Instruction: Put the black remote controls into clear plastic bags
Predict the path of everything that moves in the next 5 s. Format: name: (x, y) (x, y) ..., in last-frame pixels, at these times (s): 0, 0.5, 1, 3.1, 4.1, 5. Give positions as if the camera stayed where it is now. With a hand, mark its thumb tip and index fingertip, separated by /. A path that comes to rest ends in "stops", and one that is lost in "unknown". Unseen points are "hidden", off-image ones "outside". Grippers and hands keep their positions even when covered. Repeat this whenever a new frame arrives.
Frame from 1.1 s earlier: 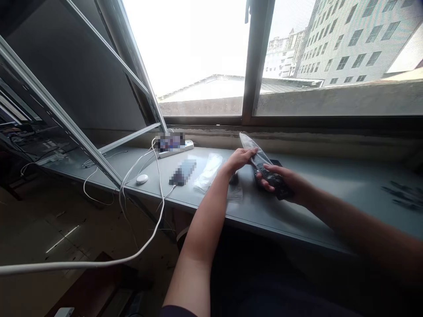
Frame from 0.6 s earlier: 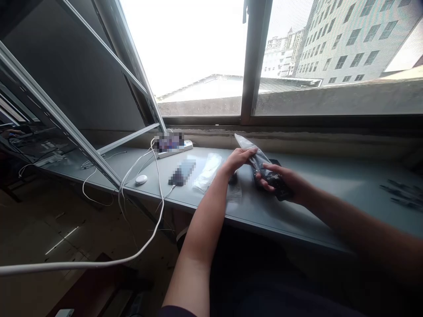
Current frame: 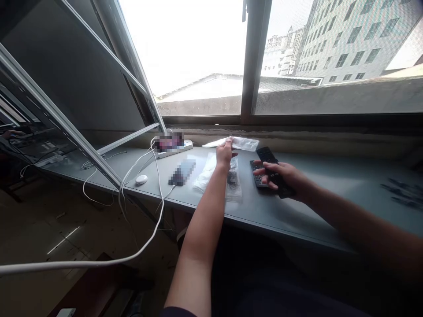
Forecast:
black remote control: (274, 173) (279, 164) (278, 166) (282, 170) (279, 170) (276, 177)
clear plastic bag: (233, 144) (243, 149) (243, 149) (238, 146) (238, 149) (211, 164)
left hand: (233, 136)/(236, 139) (249, 144)/(253, 146) (251, 146)/(253, 148) (225, 140)/(221, 136) (219, 134)/(224, 135) (218, 156)/(215, 150)
right hand: (263, 164)/(256, 164) (267, 158)/(264, 148) (266, 159)/(264, 149) (272, 156)/(265, 151) (268, 159)/(258, 155) (262, 166)/(251, 166)

